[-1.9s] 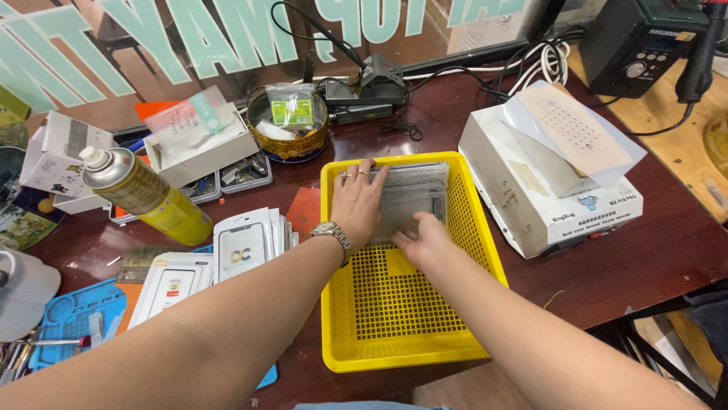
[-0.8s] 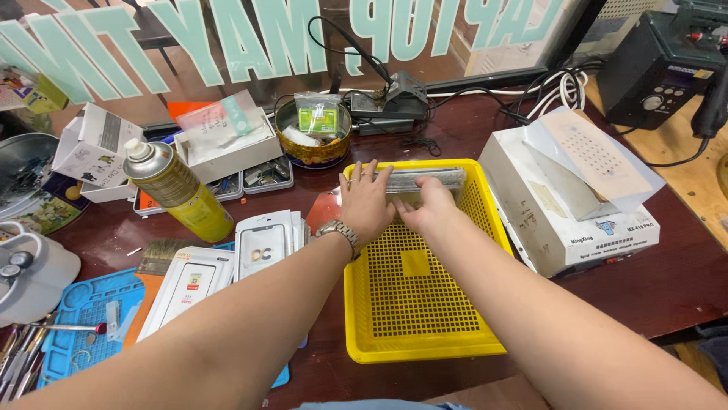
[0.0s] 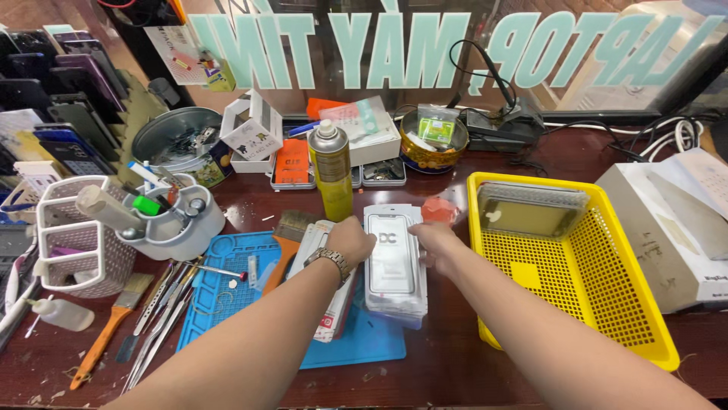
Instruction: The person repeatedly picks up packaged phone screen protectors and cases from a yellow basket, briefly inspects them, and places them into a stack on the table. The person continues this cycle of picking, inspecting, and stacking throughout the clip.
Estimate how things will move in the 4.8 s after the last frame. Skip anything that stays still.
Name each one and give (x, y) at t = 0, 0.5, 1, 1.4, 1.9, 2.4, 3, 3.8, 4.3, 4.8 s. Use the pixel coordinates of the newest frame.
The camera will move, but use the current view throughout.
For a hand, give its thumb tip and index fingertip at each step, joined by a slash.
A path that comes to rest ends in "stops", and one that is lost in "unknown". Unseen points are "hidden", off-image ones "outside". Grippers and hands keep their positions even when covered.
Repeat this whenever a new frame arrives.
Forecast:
white DC screen protector pack: (390, 253) (382, 246) (379, 249) (401, 208) (438, 189) (453, 210) (452, 231) (498, 205) (533, 214) (526, 227)
white DC screen protector pack: hidden hidden hidden (379, 278) (377, 257) (386, 255) (378, 250) (465, 193) hidden hidden
left hand: (368, 235)/(355, 231) (367, 250)/(356, 244) (364, 240)/(354, 235) (375, 194)/(374, 199) (378, 249)/(354, 234) (364, 232)/(356, 230) (383, 243)/(358, 227) (479, 178)/(480, 173) (509, 219)/(506, 199) (505, 233)/(516, 191)
right hand: (410, 229)/(410, 229) (393, 242)/(401, 244) (389, 241)/(392, 242) (411, 209)/(405, 200) (449, 193)/(439, 193) (462, 210)/(449, 214) (461, 230)/(447, 234) (511, 217)/(504, 195) (558, 220)/(539, 203) (546, 231)/(544, 188)

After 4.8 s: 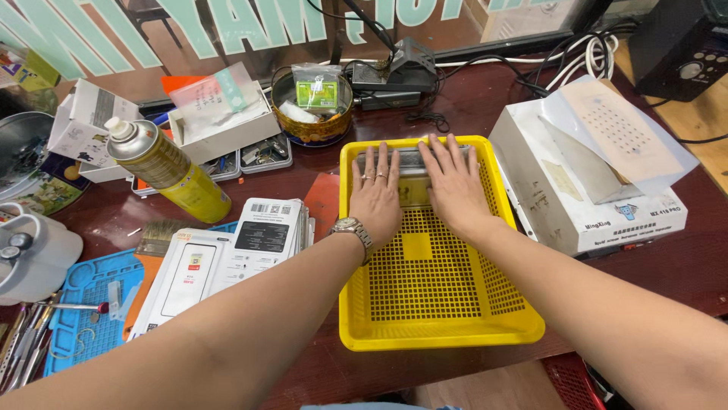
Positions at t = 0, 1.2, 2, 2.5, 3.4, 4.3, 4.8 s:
white DC screen protector pack: (414, 189) (436, 172) stops
bunch of white and red G-OCA glass packs: (260, 245) (244, 251) (283, 243) (259, 230) (265, 221) (275, 206) (324, 193)
left hand: (390, 200)/(394, 150) (206, 202)/(206, 193) (239, 222)/(240, 221) (239, 213)/(262, 212) (226, 197)/(261, 198) (260, 189)/(275, 171) (300, 160)/(320, 148)
right hand: (433, 191)/(422, 143) (262, 210)/(264, 198) (299, 232)/(302, 223) (271, 221)/(284, 216) (287, 209)/(295, 193) (299, 235)/(313, 208) (357, 216)/(346, 195)

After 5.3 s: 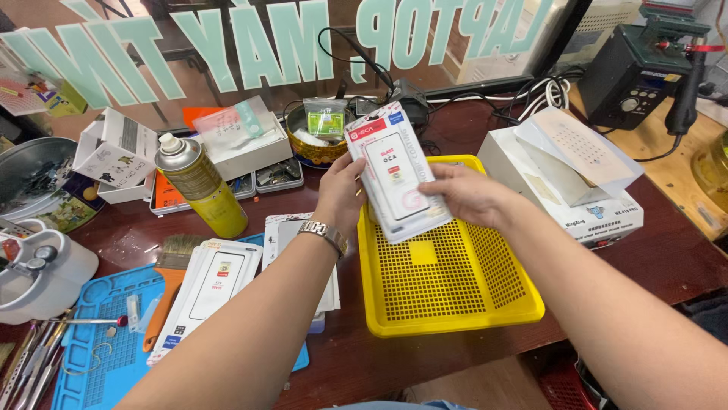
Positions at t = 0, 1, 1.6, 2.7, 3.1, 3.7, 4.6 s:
bunch of white and red G-OCA glass packs: (395, 173) (416, 197) (384, 200) stops
white sleeve marked SS A72: hidden (301, 244) (300, 259) (270, 211) (262, 205) (279, 252) (287, 246)
dark blue phone back cover: hidden hidden hidden (259, 276) (265, 161) (316, 203) (313, 191)
left hand: (363, 156)/(363, 150) (391, 195)/(389, 196) (284, 238)/(280, 242) (264, 186)/(273, 186) (253, 203)/(256, 193) (268, 219)/(285, 216) (250, 221)/(273, 224)
right hand: (421, 186)/(407, 175) (418, 181)/(422, 162) (322, 256)/(327, 259) (267, 248)/(269, 232) (304, 163)/(320, 176) (321, 178)/(310, 182) (331, 152)/(321, 137)

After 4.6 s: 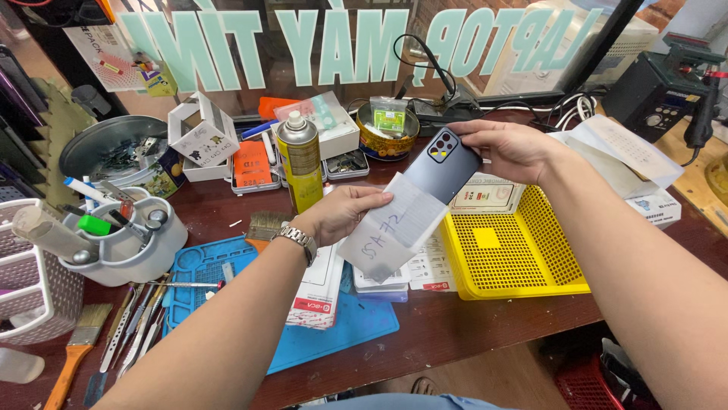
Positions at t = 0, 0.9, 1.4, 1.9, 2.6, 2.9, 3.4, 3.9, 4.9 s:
white sleeve marked SS A72: (391, 228) (381, 216) (429, 206) (497, 200) (474, 206) (489, 193) stops
white and red G-OCA glass pack: (381, 280) (381, 280) (381, 280) (381, 280) (381, 280) (381, 280) (402, 230) (391, 194) (378, 201)
bubble-wrapped phone back cover: hidden hidden hidden hidden hidden hidden hidden (390, 204) (435, 153)
left hand: (388, 196)/(397, 202) (370, 170)/(379, 175) (412, 164)/(414, 163) (454, 186)/(445, 180) (438, 182)/(433, 176) (379, 206)/(371, 203) (367, 223)/(359, 219) (374, 185)/(381, 195) (360, 186)/(373, 184)
right hand: (465, 139)/(446, 128) (418, 163)/(411, 153) (449, 203)/(434, 192) (527, 194)/(519, 187) (500, 199)/(500, 178) (438, 180)/(434, 177) (393, 246)/(396, 239) (391, 211)/(396, 194) (451, 163)/(447, 154)

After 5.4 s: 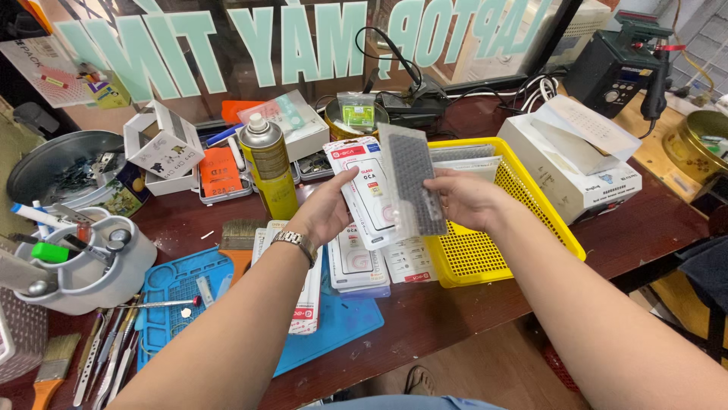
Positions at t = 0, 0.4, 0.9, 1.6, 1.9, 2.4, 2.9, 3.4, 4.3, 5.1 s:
white sleeve marked SS A72: (466, 171) (466, 171) (466, 171) (466, 171) (466, 171) (470, 170) (473, 170) (475, 138) (413, 153) hidden
white and red G-OCA glass pack: (366, 191) (409, 214) (490, 182) (477, 176) (478, 183) (465, 177) (470, 188) stops
bubble-wrapped phone back cover: (412, 180) (430, 191) (492, 192) (480, 189) (482, 199) (508, 168) (487, 235) (484, 223) (423, 154) (365, 226)
white OCA glass pack with red and blue labels: (296, 282) (296, 282) (296, 282) (296, 282) (296, 282) (296, 282) (296, 282) (296, 282) (296, 282) (282, 273)
left hand: (356, 170)/(371, 172) (430, 194)/(436, 175) (458, 191)/(458, 179) (454, 190)/(452, 176) (459, 183)/(453, 178) (462, 197)/(457, 191) (462, 178)/(457, 178) (461, 143)/(457, 138) (378, 165)/(387, 171) (282, 260)/(260, 256)
right hand: (429, 181)/(416, 177) (461, 167)/(476, 109) (509, 194)/(514, 184) (487, 192)/(485, 173) (488, 207)/(486, 192) (519, 178)/(505, 174) (492, 232)/(484, 226) (486, 222)/(477, 215) (433, 149)/(425, 143) (322, 257)/(331, 259)

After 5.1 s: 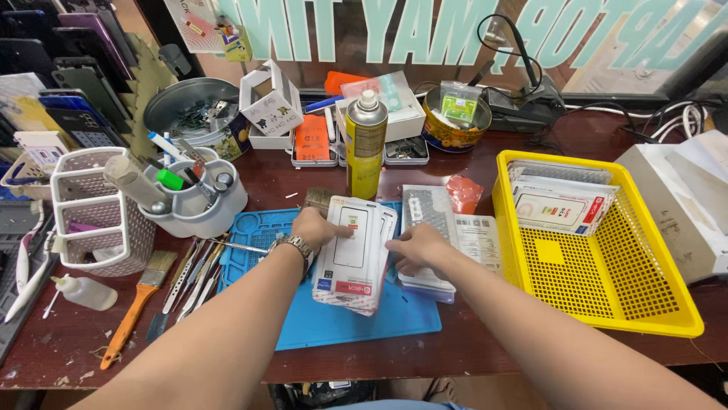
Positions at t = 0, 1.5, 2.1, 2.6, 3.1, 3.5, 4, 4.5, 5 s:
white OCA glass pack with red and blue labels: (348, 247) (433, 212) (402, 230) (536, 160) (579, 208) (565, 208) stops
white OCA glass pack with red and blue labels: hidden (357, 247) (353, 219) (503, 168) hidden hidden hidden hidden hidden
left hand: (351, 235)/(331, 226) (354, 227)/(333, 227) (343, 201)/(340, 199) (491, 148)/(487, 143) (539, 196)/(530, 172) (544, 222)/(542, 185) (521, 189)/(519, 162) (346, 217)/(335, 218) (338, 231)/(336, 225)
right hand: (388, 243)/(395, 247) (446, 213)/(433, 206) (412, 226)/(398, 222) (539, 164)/(543, 145) (580, 218)/(576, 204) (576, 220)/(577, 201) (547, 179)/(554, 156) (398, 238)/(398, 246) (379, 245)/(390, 241)

